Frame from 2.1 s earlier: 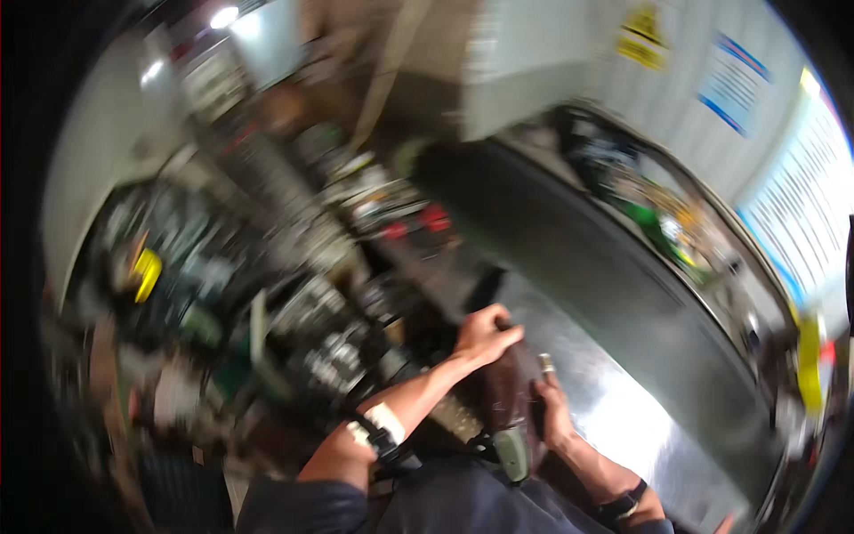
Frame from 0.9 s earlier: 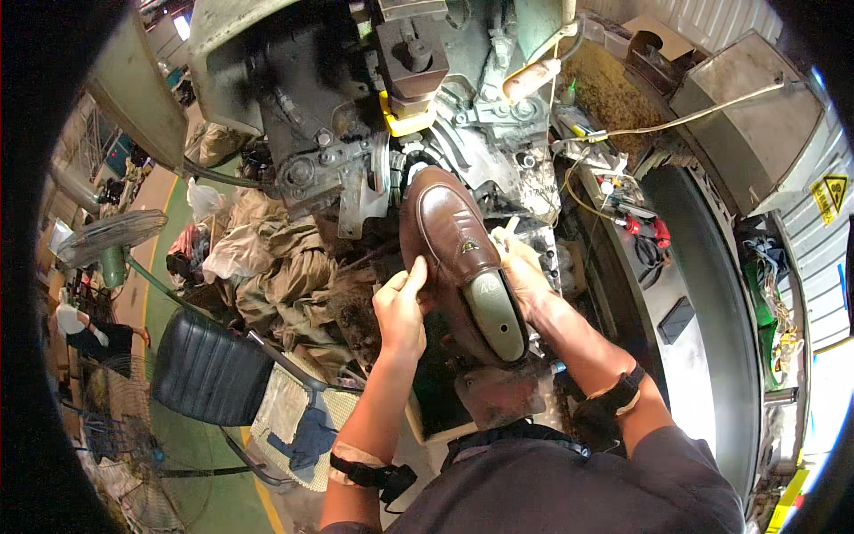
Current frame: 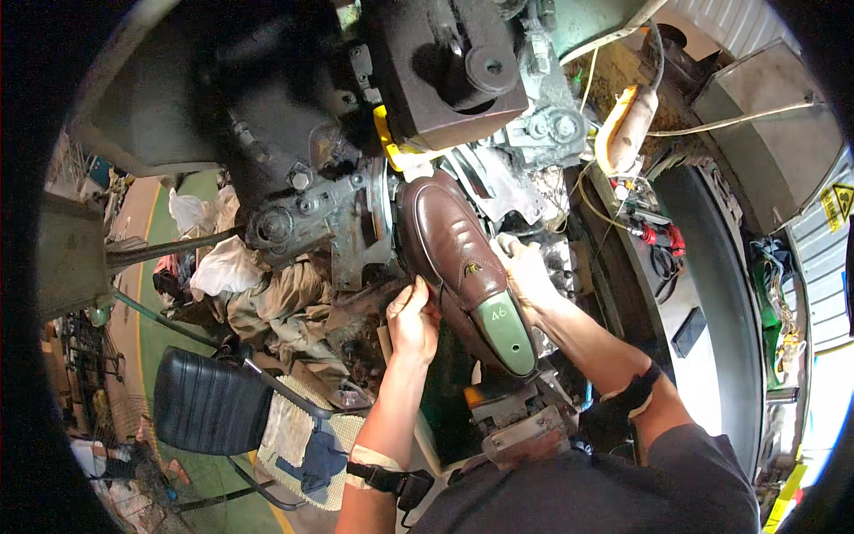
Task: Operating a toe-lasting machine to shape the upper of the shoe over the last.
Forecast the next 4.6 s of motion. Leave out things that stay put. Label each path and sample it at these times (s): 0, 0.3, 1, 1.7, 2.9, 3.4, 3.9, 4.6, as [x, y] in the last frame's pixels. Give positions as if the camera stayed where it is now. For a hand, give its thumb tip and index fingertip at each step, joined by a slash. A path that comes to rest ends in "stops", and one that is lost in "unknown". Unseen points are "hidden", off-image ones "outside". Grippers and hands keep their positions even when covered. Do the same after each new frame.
brown loafer on green last: [466, 267] [463, 268] [459, 266] [465, 275] [462, 275] [457, 271] [448, 280] [444, 269]
left hand: [419, 276]/[428, 283] [418, 271]/[425, 292] [412, 277]/[428, 268] [412, 287]/[433, 276] [414, 278]/[430, 268] [426, 284]/[456, 265] [425, 309]/[445, 304] [430, 427]/[413, 401]
right hand: [489, 243]/[489, 252] [481, 244]/[486, 242] [491, 256]/[494, 241] [494, 264]/[487, 249] [495, 256]/[489, 248] [503, 267]/[464, 275] [497, 285]/[481, 281] [610, 300]/[612, 289]

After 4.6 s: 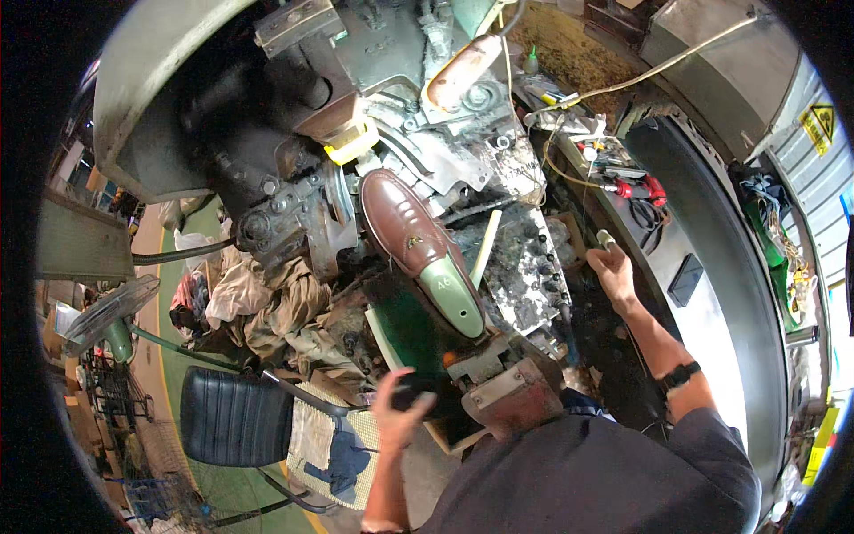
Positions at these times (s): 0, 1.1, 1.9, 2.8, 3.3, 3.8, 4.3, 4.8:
black shoe on last: [422, 394] [726, 384] [757, 456] stops
black leather shoe upper: hidden hidden hidden [723, 273] [733, 339] [748, 397] [758, 388] [774, 350]
green shoe last: hidden hidden hidden hidden [677, 160] [732, 347] [770, 357] [770, 357]
left hand: [425, 401]/[405, 376] [675, 339]/[669, 317] [647, 150]/[650, 137] [682, 157]/[675, 146] [672, 177]/[669, 160] [710, 379]/[720, 383] [771, 367]/[765, 378] [784, 333]/[771, 347]
right hand: [588, 256]/[590, 246] [744, 400]/[737, 393] [715, 355]/[724, 355] [739, 297]/[724, 296] [739, 368]/[732, 370] [743, 416]/[746, 418] [752, 403]/[771, 397] [773, 362]/[775, 363]

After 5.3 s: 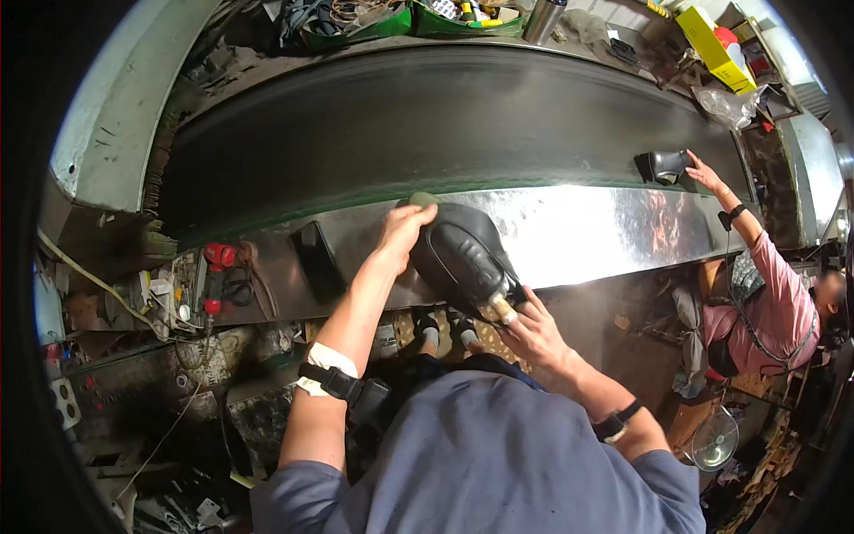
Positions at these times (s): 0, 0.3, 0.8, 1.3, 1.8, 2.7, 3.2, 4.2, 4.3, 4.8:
black leather shoe upper: [463, 258] [450, 239] [470, 273] [409, 343] [288, 498] [244, 518] [249, 511] [237, 506] stops
green shoe last: [424, 203] [481, 274] [505, 309] [473, 381] [352, 528] outside outside outside stops
left hand: [432, 203]/[436, 210] [416, 184]/[409, 195] [446, 228]/[423, 229] [349, 310]/[341, 313] [240, 522]/outside outside outside/[263, 529] [350, 493]/[343, 495] [352, 493]/[344, 496] outside
right hand: [502, 331]/[502, 311] [478, 303]/[510, 251] [499, 335]/[513, 289] [428, 322]/[415, 287] [281, 499]/[264, 471] [240, 510]/[241, 507] [244, 506]/[236, 492] [224, 482]/[221, 472] [223, 482]/[220, 472] outside

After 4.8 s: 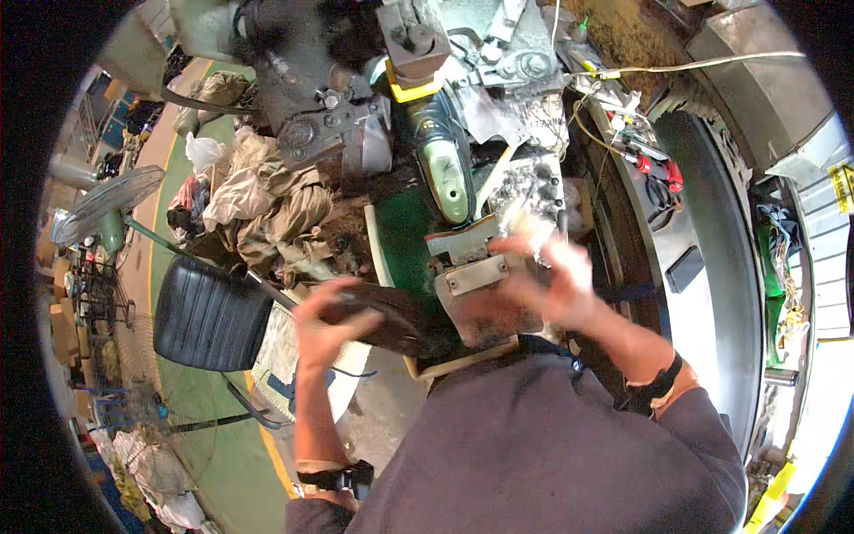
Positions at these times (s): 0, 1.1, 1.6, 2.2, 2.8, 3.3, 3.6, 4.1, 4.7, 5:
brown loafer on green last: [384, 320] [720, 367] [728, 459] [730, 469] stops
black leather shoe upper: [434, 127] hidden hidden hidden [441, 128] [462, 116] [477, 179] [601, 283] [734, 390] [729, 435]
green shoe last: [447, 180] [447, 180] [447, 180] [447, 180] [446, 184] [464, 166] [499, 183] [637, 376] [733, 396] [726, 437]
left hand: [368, 313]/[352, 280] [706, 274]/[694, 269] [596, 330]/[594, 308] [580, 350]/[575, 343] [388, 274]/[361, 261] [403, 270]/[384, 254] [371, 237]/[353, 223] [631, 263]/[620, 222] [610, 344]/[612, 327] [658, 284]/[661, 266]
right hand: [500, 286]/[505, 238] [678, 409]/[708, 383] [724, 458]/[720, 454] [612, 328]/[613, 322] [440, 234]/[481, 143] [448, 212]/[488, 133] [491, 247]/[498, 168] [584, 389]/[653, 320] [736, 412]/[731, 409] [709, 447]/[713, 458]

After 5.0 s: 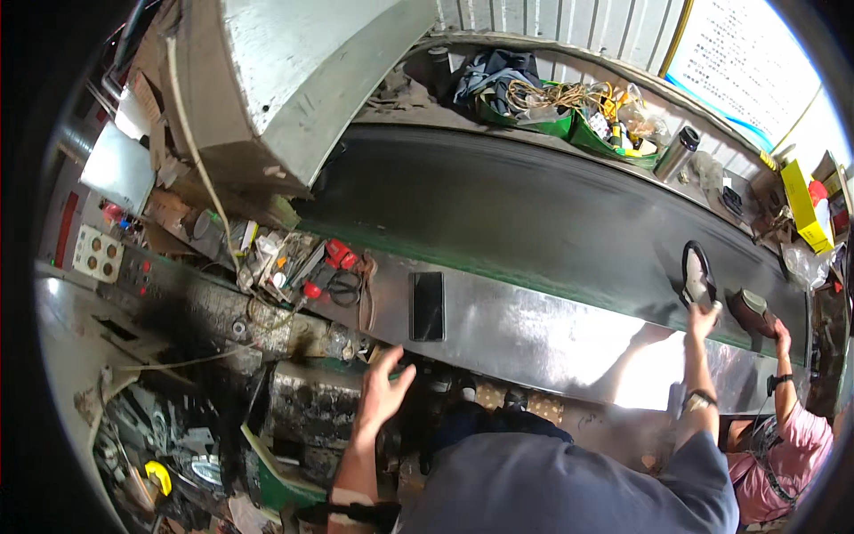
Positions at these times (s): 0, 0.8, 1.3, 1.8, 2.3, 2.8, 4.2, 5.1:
black leather shoe upper: [697, 276] [711, 287] stops
green shoe last: [697, 280] [712, 289] stops
black leather shoe upper: hidden [372, 216] [491, 243] [530, 280] [607, 320] [539, 341] [439, 406] [236, 463]
green shoe last: hidden hidden hidden [340, 174] [530, 305] [549, 382] [473, 476] [259, 507]
left hand: [411, 370]/[399, 350] [364, 180]/[360, 186] [342, 170]/[330, 163] [347, 197]/[324, 188] [527, 372]/[546, 372] [541, 285]/[542, 295] [378, 365]/[375, 365] [237, 504]/[239, 498]
right hand: [693, 304]/[710, 300] [482, 247]/[506, 239] [536, 240]/[532, 251] [561, 307]/[562, 300] [636, 361]/[623, 349] [536, 409]/[546, 399] [461, 405]/[458, 374] [234, 472]/[232, 456]

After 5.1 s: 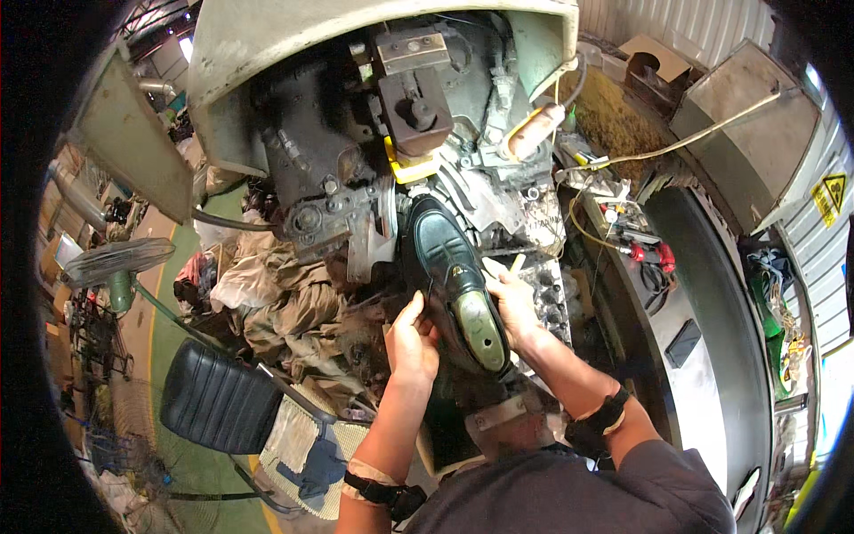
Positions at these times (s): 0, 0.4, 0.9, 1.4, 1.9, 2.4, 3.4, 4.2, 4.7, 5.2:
black leather shoe upper: [446, 264] [441, 252] [443, 254] [445, 252] [442, 248] [445, 245] [452, 265] stops
green shoe last: [480, 331] [476, 326] [477, 332] [482, 333] [475, 322] [482, 317] stops
left hand: [416, 295]/[423, 293] [419, 283]/[427, 285] [419, 290]/[432, 282] [414, 282]/[431, 276] [412, 271]/[440, 258] [406, 277]/[439, 266] [318, 377]/[317, 363] unknown
right hand: [480, 273]/[479, 259] [479, 266]/[478, 255] [476, 264]/[481, 248] [482, 258]/[474, 255] [482, 270]/[467, 267] [491, 267]/[473, 275] [696, 302]/[684, 287] unknown

